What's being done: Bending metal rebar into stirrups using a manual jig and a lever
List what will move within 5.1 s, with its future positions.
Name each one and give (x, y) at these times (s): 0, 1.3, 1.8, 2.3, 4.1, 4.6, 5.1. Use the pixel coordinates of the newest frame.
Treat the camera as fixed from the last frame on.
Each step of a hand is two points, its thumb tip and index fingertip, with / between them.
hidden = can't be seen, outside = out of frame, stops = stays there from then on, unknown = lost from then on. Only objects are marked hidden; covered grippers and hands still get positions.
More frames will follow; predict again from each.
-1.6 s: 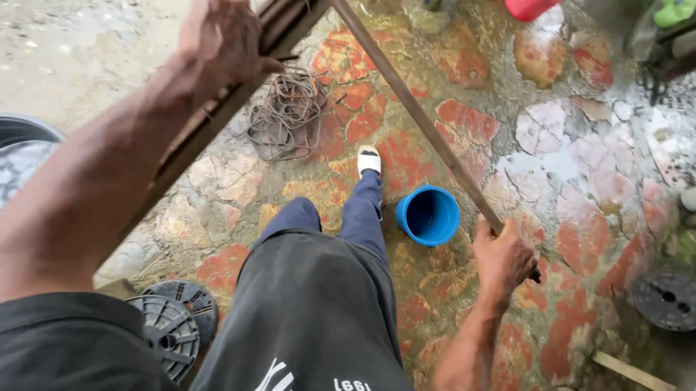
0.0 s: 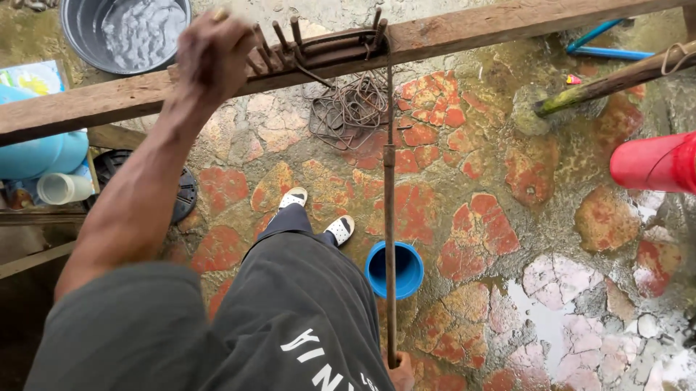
long rusty pipe lever: (390, 266) hidden (406, 243) (398, 207) hidden hidden (412, 260)
left hand: (255, 31)/(242, 48) (261, 212)/(253, 221) (256, 208)/(250, 220) (269, 145)/(265, 167) (294, 101)/(302, 117) (302, 100)/(308, 113) (286, 115)/(292, 127)

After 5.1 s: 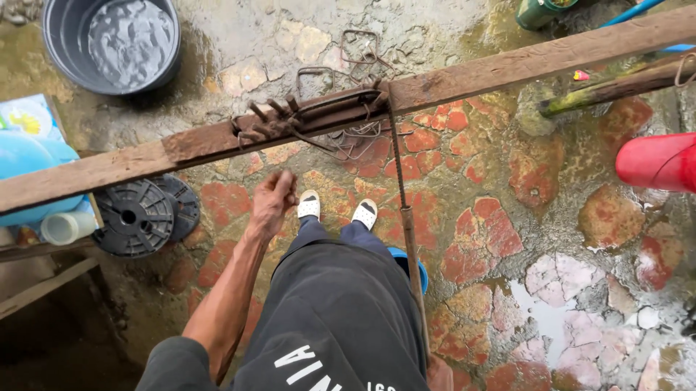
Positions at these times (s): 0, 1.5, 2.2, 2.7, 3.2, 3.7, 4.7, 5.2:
long rusty pipe lever: (416, 288) hidden hidden (546, 39) (548, 49) (548, 49) (545, 39) (541, 35)
bent rebar stirrup: (339, 100) (314, 103) (278, 109) (285, 117) (291, 112) (291, 112) (282, 112) (284, 115)
left hand: (286, 174)/(293, 183) (189, 121)/(266, 118) (267, 147)/(288, 138) (293, 151)/(302, 142) (274, 159)/(307, 152) (298, 166)/(313, 159) (295, 163)/(284, 143) (294, 161)/(283, 141)

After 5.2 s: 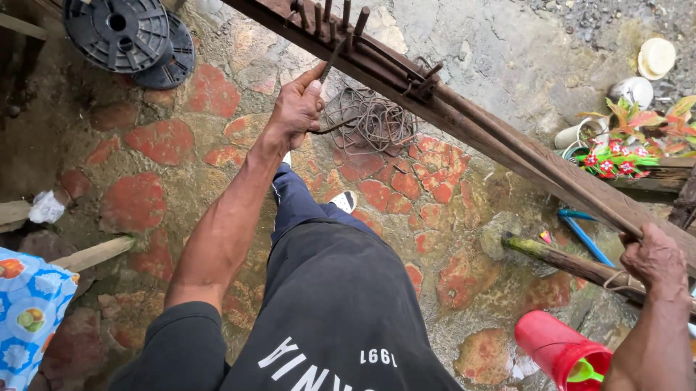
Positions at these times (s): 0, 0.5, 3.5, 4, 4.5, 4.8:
long rusty pipe lever: (555, 174) (547, 170) hidden hidden (474, 259) (386, 270)
bent rebar stirrup: (341, 46) (336, 50) (323, 77) (325, 70) (320, 66) (328, 136)
left hand: (319, 84)/(324, 63) (319, 87)/(322, 65) (315, 91)/(319, 104) (315, 85)/(321, 96) (322, 82)/(319, 88) (332, 120)/(332, 109)

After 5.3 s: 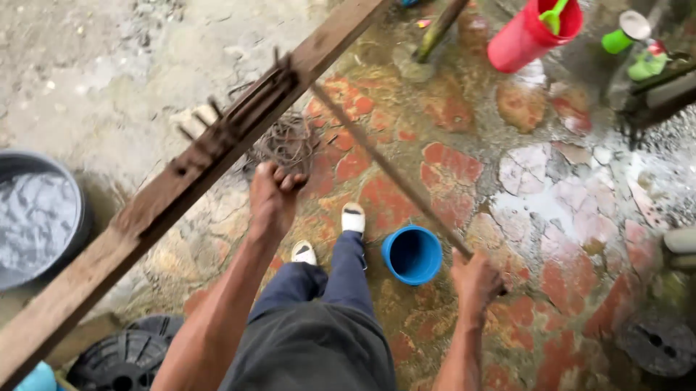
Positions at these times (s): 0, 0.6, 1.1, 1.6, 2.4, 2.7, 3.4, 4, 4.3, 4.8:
long rusty pipe lever: (400, 182) (373, 169) (378, 166) (371, 167) (387, 207) (343, 159) (348, 166) (354, 167) (349, 168) (374, 174)
bent rebar stirrup: (256, 141) (249, 165) (259, 166) (260, 171) (277, 200) (242, 190) (234, 183) (245, 187) (246, 187) (254, 171)
left hand: (270, 161)/(274, 174) (255, 177)/(264, 170) (281, 186)/(276, 178) (283, 187)/(275, 182) (270, 206)/(264, 207) (255, 198)/(252, 193) (252, 200)/(253, 195) (256, 195)/(256, 191) (258, 196)/(257, 191) (275, 191)/(272, 187)
right hand: (454, 253)/(470, 260) (446, 233)/(443, 250) (459, 238)/(454, 262) (451, 238)/(456, 264) (437, 251)/(442, 262) (439, 245)/(450, 263) (444, 251)/(441, 246) (444, 249)/(440, 248) (436, 255)/(438, 247) (439, 251)/(449, 258)

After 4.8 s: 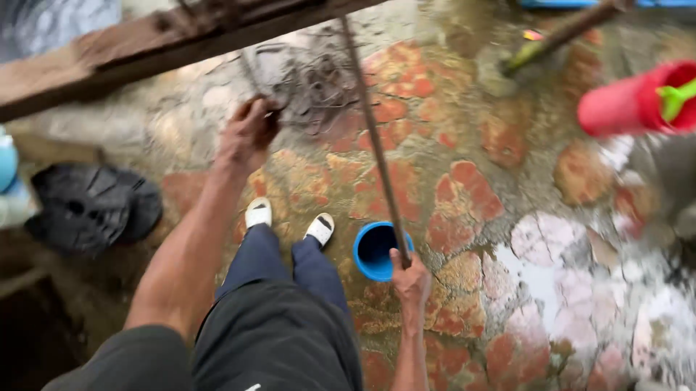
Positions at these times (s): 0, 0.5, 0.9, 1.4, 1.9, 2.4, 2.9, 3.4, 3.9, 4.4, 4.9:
long rusty pipe lever: (376, 147) (384, 149) (405, 225) (388, 200) (386, 156) (389, 155) (385, 174) (370, 171) (383, 161) (385, 217) (380, 203)
bent rebar stirrup: (250, 74) (253, 72) (249, 72) (253, 100) (254, 92) (255, 79) (238, 59) (285, 84) (248, 58) (248, 63) (240, 21)
left hand: (262, 106)/(262, 100) (260, 103)/(258, 94) (257, 99)/(260, 93) (251, 100)/(255, 95) (252, 97)/(255, 91) (252, 94)/(255, 88) (246, 86)/(249, 90) (252, 73)/(249, 87) (260, 80)/(266, 82) (264, 91)/(266, 86) (226, 131)/(236, 132)
right hand: (394, 253)/(401, 265) (397, 254)/(409, 260) (411, 318)/(417, 338) (421, 308)/(416, 331) (407, 244)/(415, 269) (405, 239)/(413, 259) (393, 238)/(399, 262) (366, 244)/(367, 271) (389, 259)/(400, 274) (393, 303)/(397, 310) (392, 287)/(394, 291)

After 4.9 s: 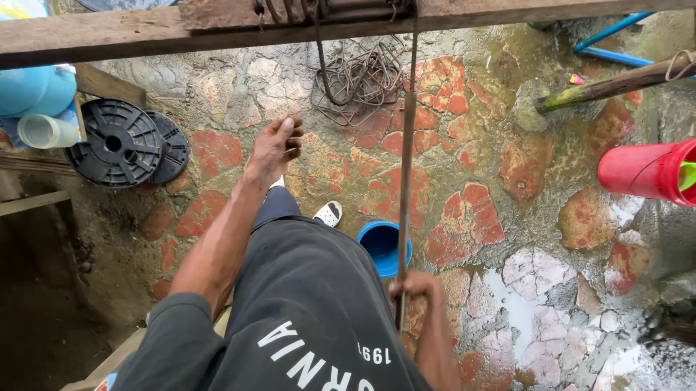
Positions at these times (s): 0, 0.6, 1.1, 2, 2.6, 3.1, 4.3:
long rusty pipe lever: (405, 212) (406, 185) (412, 136) (427, 178) (537, 161) (480, 183) outside
bent rebar stirrup: (320, 43) (320, 43) (320, 43) outside outside outside (297, 11)
left hand: (292, 117)/(299, 119) (268, 100)/(277, 106) (281, 82)/(289, 93) (311, 25)/(327, 30) outside outside (325, 60)/(333, 46)
right hand: (398, 289)/(396, 292) (398, 201)/(394, 218) (402, 157)/(404, 174) (410, 176)/(423, 180) (509, 160)/(546, 147) (490, 224)/(512, 214) outside

